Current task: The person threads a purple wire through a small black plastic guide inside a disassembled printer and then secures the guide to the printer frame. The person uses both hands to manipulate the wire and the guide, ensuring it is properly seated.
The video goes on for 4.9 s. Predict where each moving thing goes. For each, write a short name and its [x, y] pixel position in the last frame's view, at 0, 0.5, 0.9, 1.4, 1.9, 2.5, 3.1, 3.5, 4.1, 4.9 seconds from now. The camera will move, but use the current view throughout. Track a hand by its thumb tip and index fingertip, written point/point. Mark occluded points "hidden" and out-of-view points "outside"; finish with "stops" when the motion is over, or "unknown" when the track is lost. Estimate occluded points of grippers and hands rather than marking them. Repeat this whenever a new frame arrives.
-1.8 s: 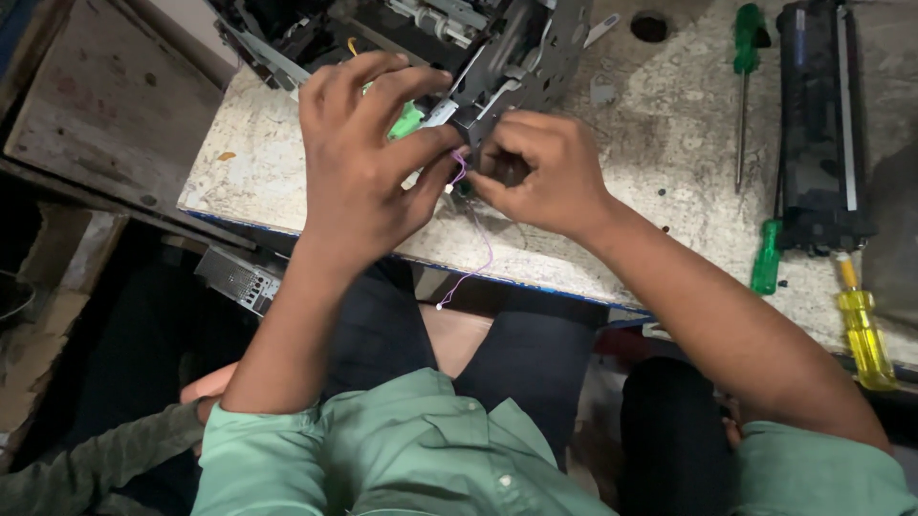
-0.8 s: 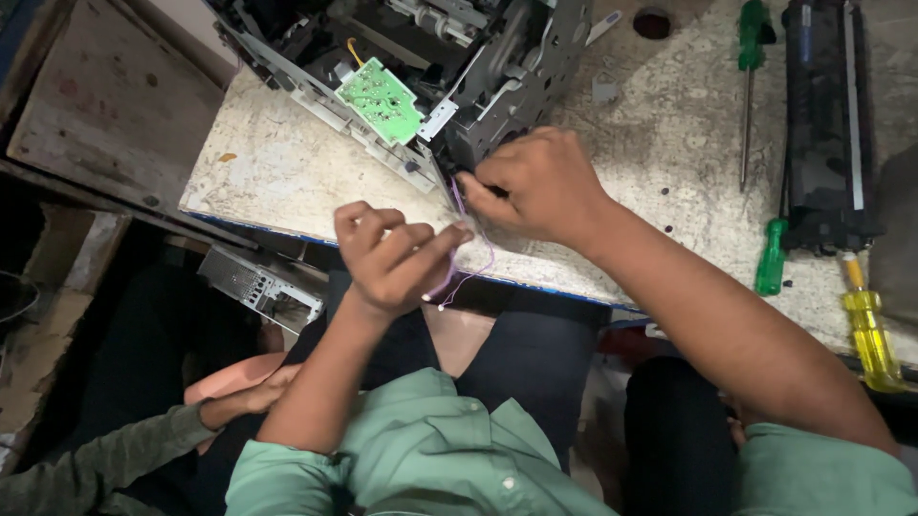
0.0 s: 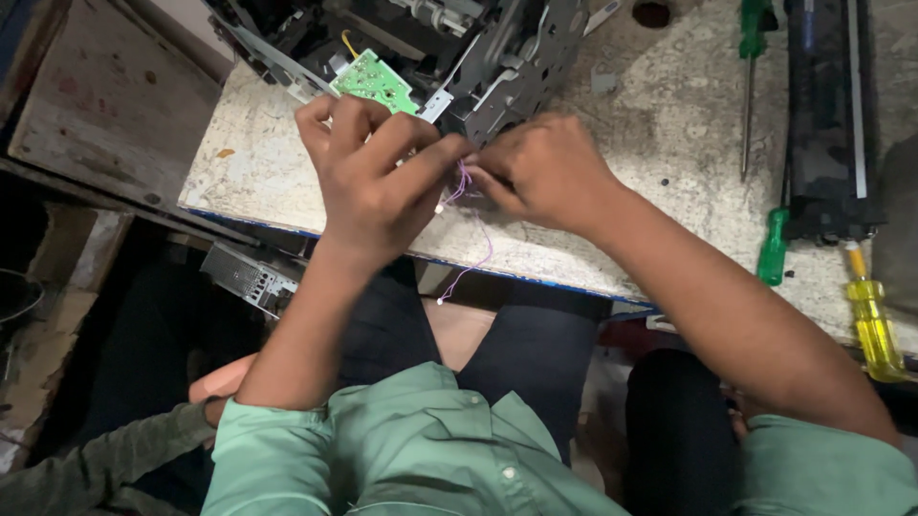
purple wire with white connector: [462, 179] [413, 206] [406, 200] [436, 181] [419, 193] [458, 187] [483, 213] [452, 146] [454, 136] [419, 134]
left hand: [453, 167]/[459, 143] [435, 188]/[413, 176] [429, 177]/[406, 166] [431, 170]/[430, 149] [422, 179]/[432, 156] [437, 187]/[459, 153] [472, 202]/[483, 195] [442, 148]/[448, 131] [434, 141]/[446, 125] [417, 138]/[426, 114]
right hand: [469, 179]/[482, 168] [463, 175]/[502, 182] [467, 174]/[505, 178] [461, 174]/[486, 174] [459, 172]/[494, 186] [467, 179]/[499, 179] [461, 164]/[492, 152] [473, 167]/[499, 149] [465, 151]/[492, 153] [452, 160]/[457, 143]

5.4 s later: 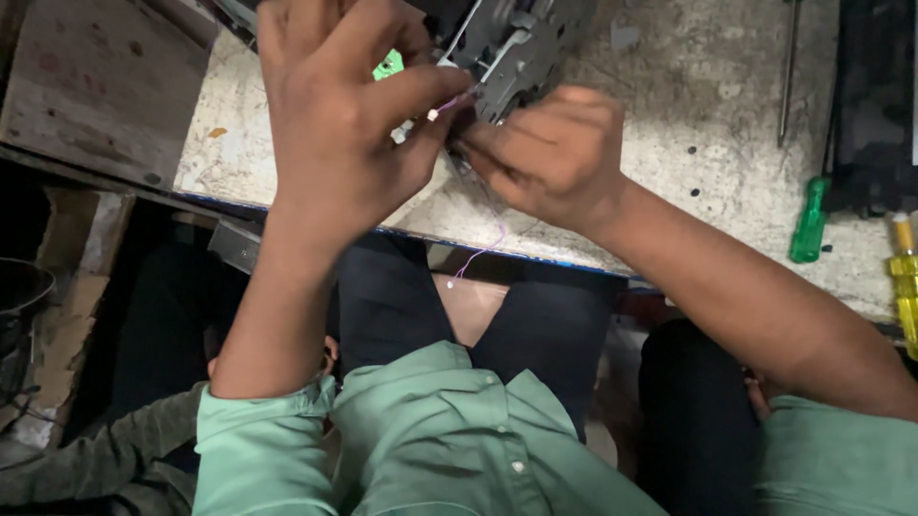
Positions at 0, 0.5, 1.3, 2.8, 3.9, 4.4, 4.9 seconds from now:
purple wire with white connector: [455, 100] [460, 122] hidden hidden [494, 136] [490, 135] [521, 193]
left hand: [442, 113]/[454, 92] [418, 134]/[443, 108] [411, 112]/[420, 85] [403, 106]/[414, 79] [452, 171]/[378, 105] [442, 156]/[401, 97] [439, 153]/[411, 101]
right hand: [468, 147]/[477, 139] [463, 141]/[479, 132] [470, 139]/[462, 147] [470, 142]/[457, 127] [470, 139]/[473, 121] [463, 143]/[466, 129] [489, 173]/[457, 146]

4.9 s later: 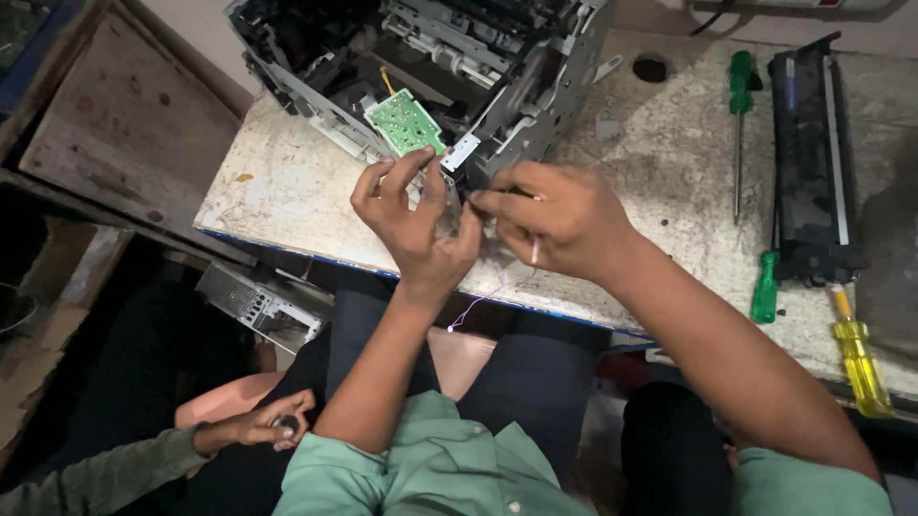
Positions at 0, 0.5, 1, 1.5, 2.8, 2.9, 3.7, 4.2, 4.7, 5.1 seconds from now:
purple wire with white connector: [532, 239] [487, 207] [486, 202] hidden [460, 170] [456, 173] [470, 177] [454, 185] [447, 189] [437, 189]
left hand: [462, 206]/[446, 163] [462, 206]/[444, 164] [462, 195]/[434, 154] [471, 180]/[418, 139] [451, 192]/[428, 156] [450, 191]/[428, 155] [470, 186]/[437, 156] [463, 189]/[436, 161] [454, 202]/[428, 160] [448, 196]/[423, 160]
right hand: [506, 223]/[484, 199] [490, 195]/[479, 180] [483, 185]/[479, 177] [461, 174]/[450, 162] [467, 165]/[480, 149] [466, 176]/[468, 162] [491, 195]/[491, 181] [490, 201]/[462, 182] [454, 198]/[451, 186] [457, 199]/[441, 184]

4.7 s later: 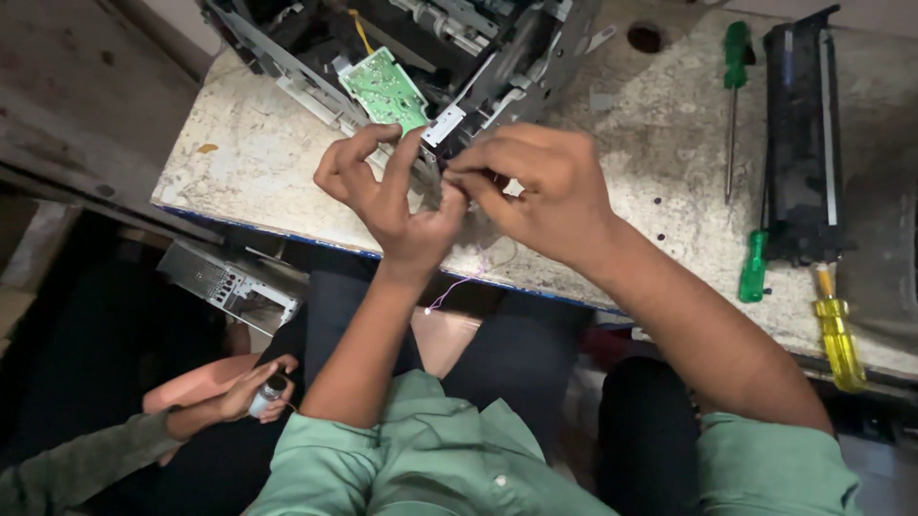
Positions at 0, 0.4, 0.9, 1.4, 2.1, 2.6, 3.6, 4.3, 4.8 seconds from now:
purple wire with white connector: [446, 166] [436, 166] [436, 169] [432, 167] [406, 157] [389, 142] [371, 124] [364, 122] [376, 133]
left hand: [452, 181]/[424, 133] [445, 174]/[420, 133] [439, 195]/[414, 139] [419, 178]/[418, 140] [383, 156]/[375, 139] [370, 151]/[368, 140] [350, 131]/[343, 113] [345, 133]/[335, 114] [378, 148]/[351, 123]
right hand: [457, 177]/[454, 163] [460, 178]/[444, 161] [445, 172]/[475, 180] [439, 170]/[469, 189] [415, 169]/[448, 167] [402, 154]/[421, 144] [389, 136]/[387, 125] [393, 138]/[381, 133] [385, 140]/[381, 134]

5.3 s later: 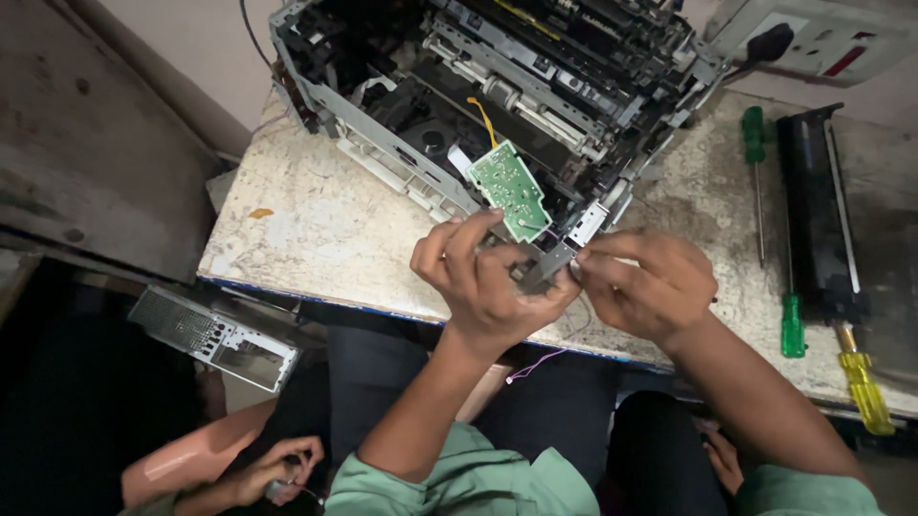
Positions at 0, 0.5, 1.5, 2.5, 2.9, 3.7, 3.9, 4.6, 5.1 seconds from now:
purple wire with white connector: [559, 241] [572, 253] [620, 274] [627, 270] [621, 266] [619, 268] [616, 269] [601, 270] [602, 265]
left hand: [558, 251]/[518, 259] [566, 261]/[516, 257] [601, 276]/[571, 272] [608, 274]/[577, 270] [602, 274]/[577, 266] [595, 274]/[570, 266] [600, 271]/[574, 266] [590, 293]/[580, 268] [590, 299]/[581, 265]
right hand: [584, 253]/[586, 256] [578, 275]/[620, 274] [650, 291]/[691, 285] [668, 297]/[670, 291] [643, 277]/[679, 286] [651, 286]/[704, 285] [631, 284]/[699, 316] [620, 296]/[655, 304] [619, 279]/[675, 303]

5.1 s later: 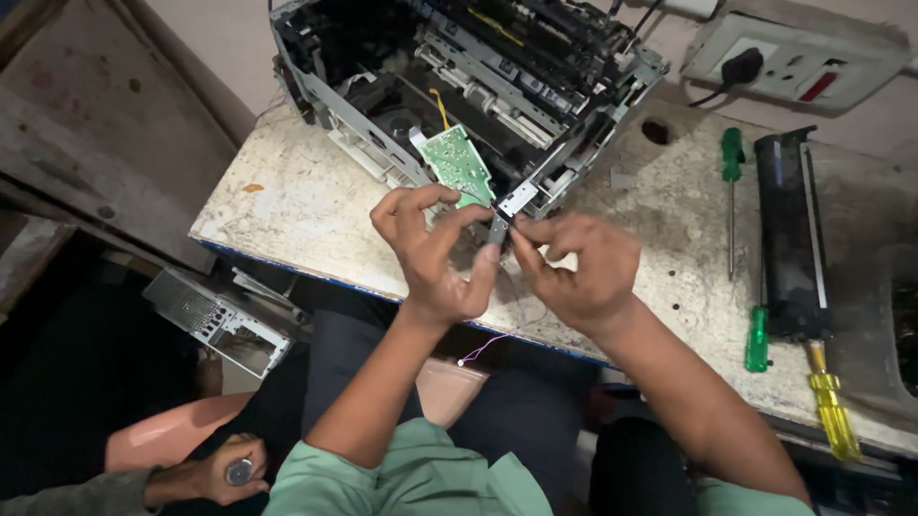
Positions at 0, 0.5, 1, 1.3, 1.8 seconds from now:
purple wire with white connector: [501, 215] [488, 216] [482, 208] [475, 205] [489, 208]
left hand: [493, 249]/[484, 215] [479, 235]/[473, 217] [457, 214]/[460, 201] [458, 214]/[457, 202] [443, 195]/[447, 185]
right hand: [517, 230]/[556, 248] [502, 241]/[555, 243] [507, 227]/[584, 196] [500, 228]/[557, 231] [493, 237]/[532, 254]

